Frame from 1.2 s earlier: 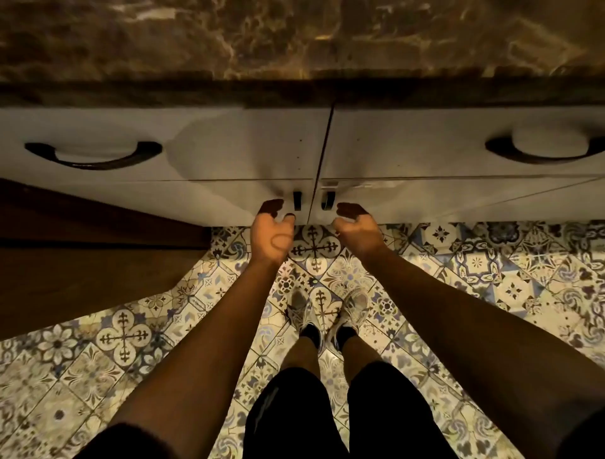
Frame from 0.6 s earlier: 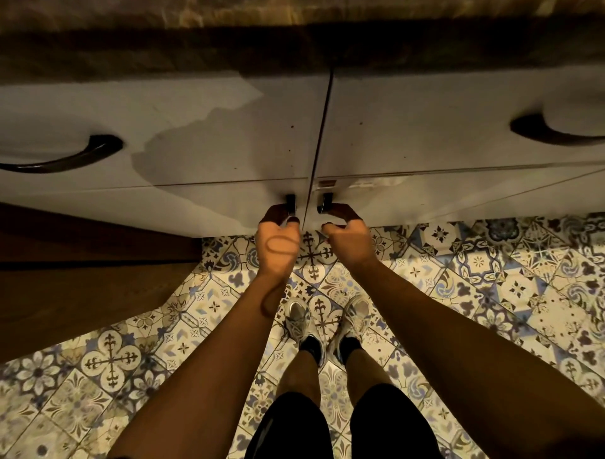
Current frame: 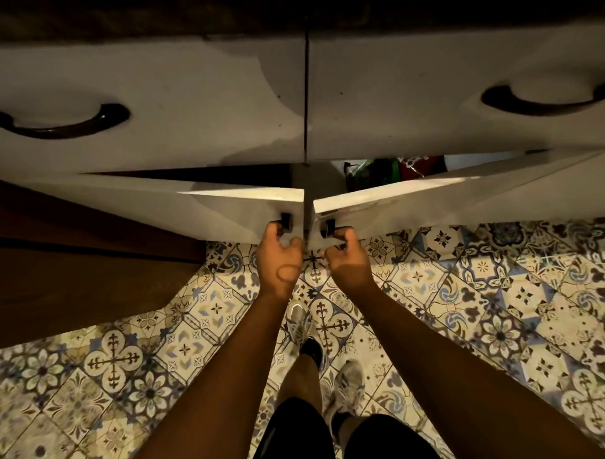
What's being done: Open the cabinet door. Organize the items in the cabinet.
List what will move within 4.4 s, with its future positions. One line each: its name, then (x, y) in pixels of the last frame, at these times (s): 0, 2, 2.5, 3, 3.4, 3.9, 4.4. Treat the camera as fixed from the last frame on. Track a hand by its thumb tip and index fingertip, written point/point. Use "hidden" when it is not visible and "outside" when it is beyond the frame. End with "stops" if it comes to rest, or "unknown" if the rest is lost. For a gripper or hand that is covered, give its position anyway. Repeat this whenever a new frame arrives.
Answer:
white cabinet door: (199, 210) hidden hidden (125, 278) (123, 293) stops
white cabinet door: (425, 201) hidden hidden (551, 300) (511, 242) stops

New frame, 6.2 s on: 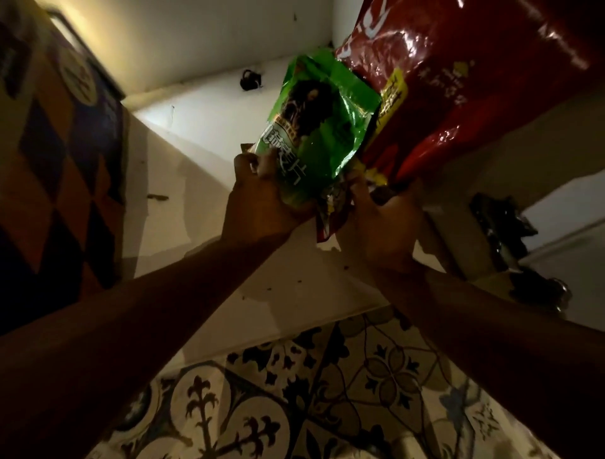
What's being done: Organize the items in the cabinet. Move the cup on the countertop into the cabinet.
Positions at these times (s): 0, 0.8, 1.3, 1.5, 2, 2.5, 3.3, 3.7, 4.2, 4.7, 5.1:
green snack bag: (315, 123) (283, 45) (276, 29) (275, 32) (269, 69) (269, 69) (269, 69) (269, 69) (269, 69) (269, 69) hidden
large red snack bag: (454, 80) outside outside outside (359, 41) (359, 41) (359, 41) (359, 41) (359, 41) (359, 41) hidden
left hand: (319, 205)/(280, 148) (271, 104)/(264, 80) (268, 104)/(262, 71) (278, 126)/(255, 74) (267, 187)/(248, 169) (260, 368)/(233, 326) unknown
right hand: (359, 170)/(382, 181) (327, 100)/(351, 105) (320, 96)/(349, 93) (310, 101)/(342, 106) (312, 178)/(328, 155) (329, 359)/(347, 306) unknown

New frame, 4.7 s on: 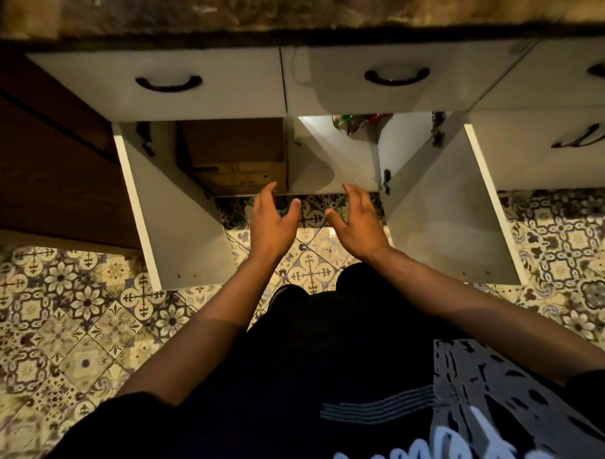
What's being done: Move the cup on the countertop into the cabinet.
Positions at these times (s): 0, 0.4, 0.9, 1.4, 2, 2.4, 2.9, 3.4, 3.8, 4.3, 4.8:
left hand: (295, 196)/(273, 179) (281, 125)/(257, 109) (260, 12)/outside outside outside outside outside outside outside outside outside
right hand: (327, 207)/(345, 181) (323, 140)/(336, 107) (305, 21)/outside outside outside outside outside outside outside outside outside

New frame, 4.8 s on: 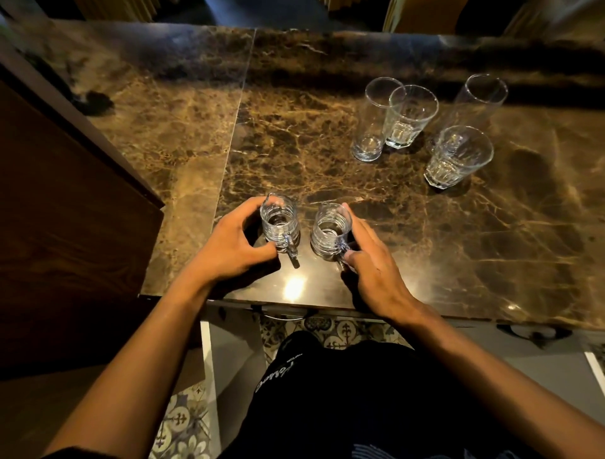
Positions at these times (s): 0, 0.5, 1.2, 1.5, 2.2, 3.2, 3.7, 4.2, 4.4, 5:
small glass jug with handle: (331, 231) (325, 234) (316, 229) (315, 230) (314, 237) stops
tall clear glass: (376, 119) (376, 119) (376, 119) (376, 119) (376, 119) (374, 122) (376, 155) (370, 184) (369, 194) (363, 219)
tall clear glass: (473, 109) (473, 109) (473, 109) (473, 109) (473, 109) (477, 113) (526, 155) (490, 196) (452, 209) (413, 221)
left hand: (280, 244)/(284, 202) (291, 246)/(278, 203) (284, 245)/(274, 206) (266, 247)/(265, 201) (348, 133)/(333, 90) (391, 134)/(379, 94) (389, 170)/(388, 127) (375, 205)/(393, 150) (371, 212)/(389, 163) (367, 241)/(388, 191)
right hand: (349, 254)/(341, 206) (337, 253)/(324, 214) (316, 255)/(312, 207) (323, 250)/(320, 206) (467, 141)/(485, 116) (461, 115)/(493, 80) (512, 154)/(547, 118) (468, 211)/(497, 165) (433, 232)/(453, 187) (402, 250)/(411, 204)

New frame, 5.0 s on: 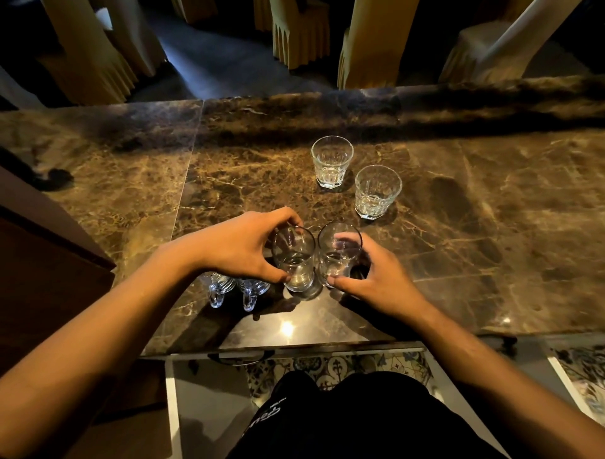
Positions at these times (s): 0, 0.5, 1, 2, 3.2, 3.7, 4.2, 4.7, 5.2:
short faceted glass tumbler: (332, 162) (332, 162) (332, 162) (334, 160) (368, 204) (377, 232) (384, 255) (382, 260) (383, 262)
short faceted glass tumbler: (376, 192) (376, 192) (376, 192) (377, 190) (418, 226) (432, 239) (438, 255) (434, 258) (433, 259)
left hand: (289, 279)/(304, 231) (281, 282)/(301, 235) (279, 288)/(308, 226) (340, 179)/(335, 132) (380, 217)/(372, 175) (392, 250)/(373, 203) (392, 280)/(379, 226) (386, 286)/(382, 230) (390, 292)/(387, 229)
right hand: (329, 282)/(333, 239) (326, 285)/(328, 241) (327, 286)/(328, 240) (358, 206)/(394, 161) (403, 243)/(433, 200) (420, 261)/(441, 210) (429, 281)/(445, 224) (425, 286)/(441, 227) (425, 289)/(442, 229)

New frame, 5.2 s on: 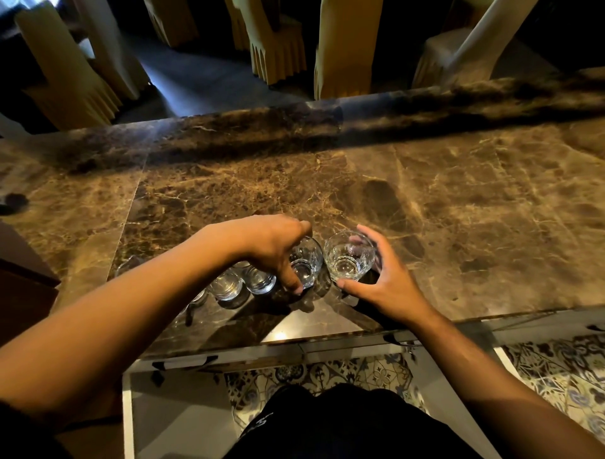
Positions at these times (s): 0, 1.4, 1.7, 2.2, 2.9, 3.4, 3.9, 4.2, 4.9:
small glass jug with handle: (130, 265) (130, 265) (130, 265) (119, 285) (108, 282) (107, 281) (101, 287) (109, 305) (212, 437)
small glass jug with handle: (196, 298) (196, 298) (196, 298) (190, 278) (174, 276) (175, 273) (173, 277) (176, 293) (278, 388)
left hand: (302, 291)/(309, 232) (204, 360)/(207, 356) (130, 337)/(117, 321) (146, 305)/(118, 268) (137, 292)/(111, 262) (135, 292)/(114, 265) (134, 297)/(108, 271) (139, 316)/(116, 289) (242, 429)/(211, 402)
right hand: (338, 286)/(355, 228) (243, 363)/(235, 347) (180, 344)/(195, 297) (163, 327)/(195, 277) (151, 304)/(174, 264) (146, 292)/(165, 257) (143, 299)/(162, 266) (148, 319)/(165, 285) (262, 436)/(278, 382)

